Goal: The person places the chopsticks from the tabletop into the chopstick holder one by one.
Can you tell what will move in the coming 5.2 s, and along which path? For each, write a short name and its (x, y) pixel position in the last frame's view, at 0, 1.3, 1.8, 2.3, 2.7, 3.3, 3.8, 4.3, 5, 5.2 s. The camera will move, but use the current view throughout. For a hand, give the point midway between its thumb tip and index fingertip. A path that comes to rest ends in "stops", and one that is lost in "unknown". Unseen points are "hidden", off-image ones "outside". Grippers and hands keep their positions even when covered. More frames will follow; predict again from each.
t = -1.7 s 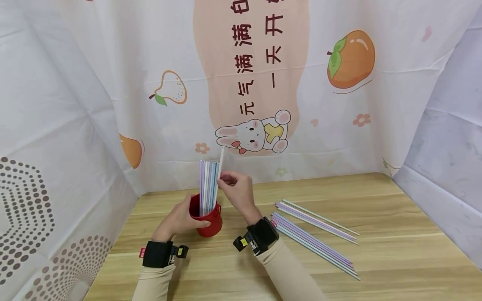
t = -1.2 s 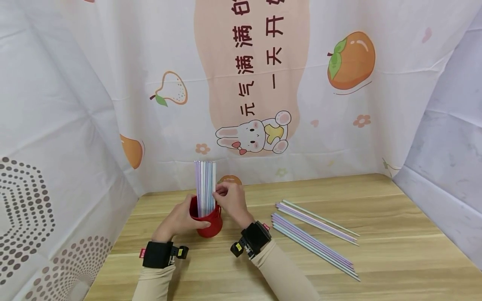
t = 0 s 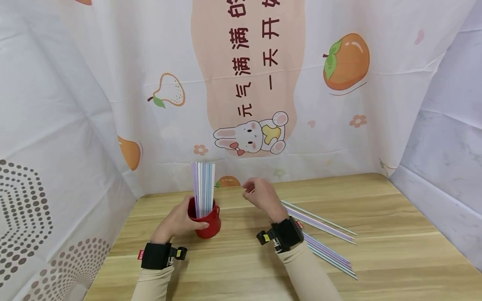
pale green chopstick: (319, 217) (319, 217) (316, 216) (310, 208) (297, 199) (274, 191) (263, 187) (251, 181) (231, 167) (225, 171)
right hand: (247, 193) (310, 212) (316, 212) (312, 205) (297, 197) (276, 190) (266, 186) (254, 183) (232, 173) (229, 173)

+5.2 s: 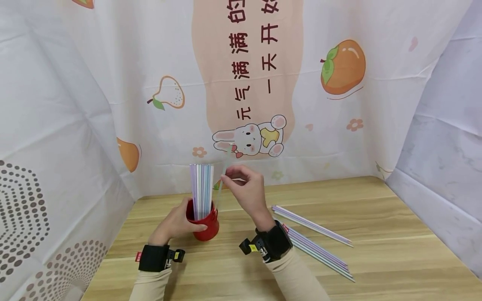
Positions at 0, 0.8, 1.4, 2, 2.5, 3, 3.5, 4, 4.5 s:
pale green chopstick: (224, 173) (214, 188) (212, 193) stops
right hand: (228, 175) (216, 189) (215, 196) (227, 191) (270, 204) (300, 214) (301, 219) (303, 220) (305, 213)

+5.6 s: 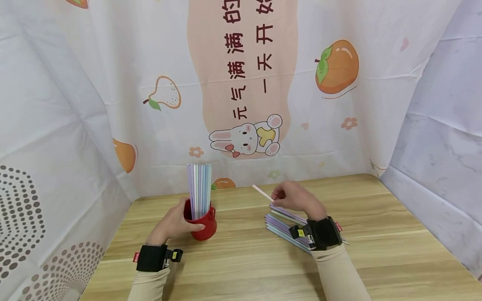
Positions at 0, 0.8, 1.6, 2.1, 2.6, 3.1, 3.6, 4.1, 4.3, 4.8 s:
pale pink chopstick: (284, 209) (260, 204) (231, 189) (223, 178) (215, 180) (208, 194) stops
right hand: (278, 205) (259, 200) (233, 182) (228, 170) (217, 178) (210, 192) (212, 196) (236, 199) (255, 199) (293, 206)

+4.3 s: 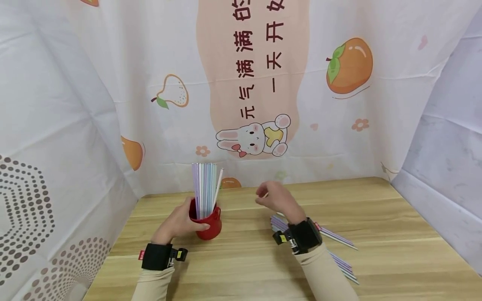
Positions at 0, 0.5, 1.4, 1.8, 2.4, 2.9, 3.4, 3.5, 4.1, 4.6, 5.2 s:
purple chopstick: (320, 227) (320, 227) (313, 223) (314, 222) (314, 222) (306, 209) (292, 197) (288, 191) (279, 181) (260, 172) (230, 174)
right hand: (261, 200) (300, 208) (307, 220) (309, 220) (310, 220) (305, 206) (293, 192) (291, 189) (282, 178) (262, 172) (231, 173)

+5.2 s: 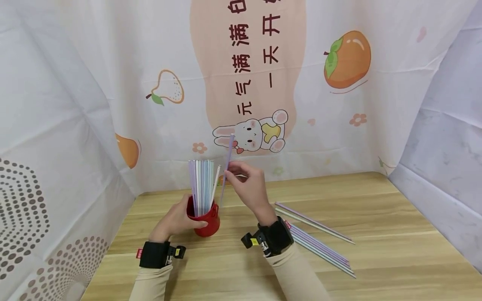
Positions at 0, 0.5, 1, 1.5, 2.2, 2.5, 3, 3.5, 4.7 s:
purple chopstick: (227, 171) (216, 172) (206, 187) (205, 191) (212, 192) stops
right hand: (229, 171) (218, 172) (209, 186) (206, 196) (216, 188) (228, 188) (259, 192) (292, 198) (308, 213)

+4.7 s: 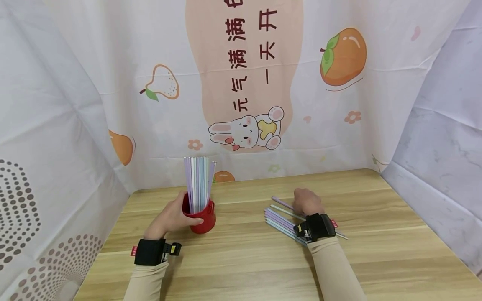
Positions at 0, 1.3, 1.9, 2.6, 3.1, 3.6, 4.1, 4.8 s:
purple chopstick: (305, 214) (288, 202) (269, 193) (260, 181) (256, 177) (243, 174) (226, 168) (208, 186)
right hand: (303, 210) (290, 202) (273, 194) (264, 180) (260, 176) (247, 174) (231, 167) (209, 190)

